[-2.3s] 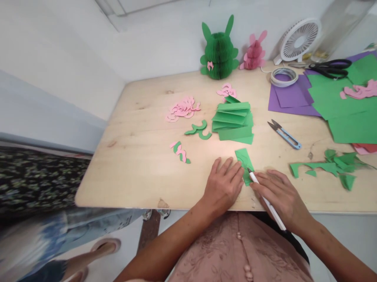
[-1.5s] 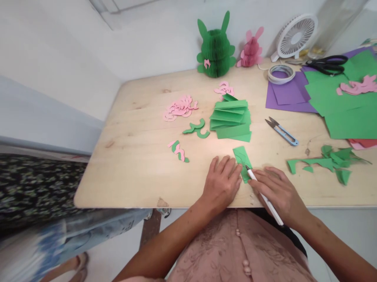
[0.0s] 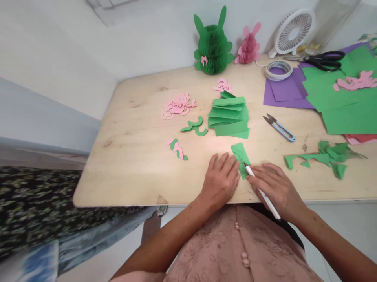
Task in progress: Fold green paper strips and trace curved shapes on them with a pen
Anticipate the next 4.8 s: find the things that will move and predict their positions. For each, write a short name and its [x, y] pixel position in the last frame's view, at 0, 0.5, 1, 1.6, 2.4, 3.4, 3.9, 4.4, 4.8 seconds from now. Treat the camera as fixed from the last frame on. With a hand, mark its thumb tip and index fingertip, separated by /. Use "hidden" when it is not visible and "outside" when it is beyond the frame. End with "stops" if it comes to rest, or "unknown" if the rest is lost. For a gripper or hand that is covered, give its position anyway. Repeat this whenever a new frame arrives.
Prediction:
white pen: [262, 191] [262, 192] [263, 192] [263, 192] [262, 191] [262, 192] [263, 192] [272, 164] [262, 143]
right hand: [257, 185]/[246, 180] [257, 185]/[246, 180] [257, 185]/[246, 180] [257, 185]/[247, 181] [257, 184]/[246, 181] [258, 185]/[245, 181] [258, 184]/[246, 180] [253, 161]/[245, 149] [241, 143]/[241, 144]

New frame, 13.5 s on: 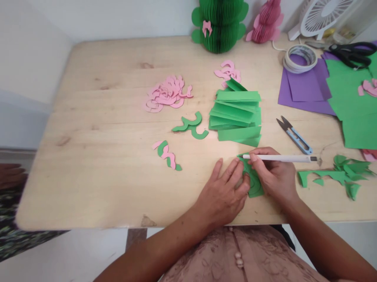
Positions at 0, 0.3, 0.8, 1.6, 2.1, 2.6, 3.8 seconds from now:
white pen: [278, 157] [279, 158] [281, 158] [282, 159] [283, 160] stops

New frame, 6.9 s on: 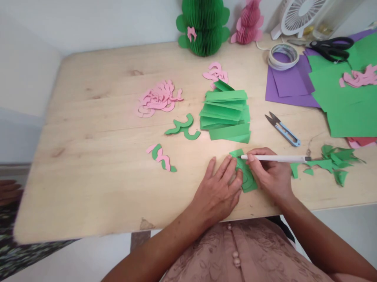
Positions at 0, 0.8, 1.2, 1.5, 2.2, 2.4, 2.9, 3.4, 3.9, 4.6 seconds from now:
white pen: [274, 158] [274, 159] [274, 159] [275, 159] [277, 160] [277, 160] [279, 161] [282, 163] stops
right hand: [249, 155]/[248, 157] [249, 156]/[247, 158] [249, 157]/[248, 159] [251, 157]/[249, 159] [251, 157]/[250, 160] [251, 157]/[250, 160] [253, 158]/[252, 161] [256, 159]/[254, 162] stops

